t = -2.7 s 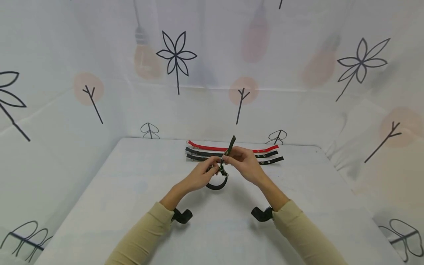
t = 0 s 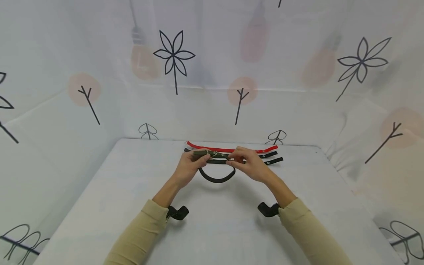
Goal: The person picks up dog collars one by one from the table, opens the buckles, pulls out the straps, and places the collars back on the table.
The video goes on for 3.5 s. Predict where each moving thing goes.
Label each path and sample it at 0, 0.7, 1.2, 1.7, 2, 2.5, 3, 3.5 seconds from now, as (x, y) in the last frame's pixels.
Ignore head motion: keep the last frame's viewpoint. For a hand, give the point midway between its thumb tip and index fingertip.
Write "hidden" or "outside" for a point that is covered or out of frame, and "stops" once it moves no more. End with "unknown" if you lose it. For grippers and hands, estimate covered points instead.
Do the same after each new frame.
dark green dog collar: (220, 180) (221, 182) (221, 183) (220, 176) (224, 169) (229, 164) (233, 157) (235, 164)
left hand: (216, 156) (214, 156) (216, 157) (196, 147) (192, 147) (189, 151) (191, 157) (194, 162)
right hand: (232, 163) (230, 161) (232, 162) (246, 157) (253, 157) (265, 155) (273, 156) (273, 166)

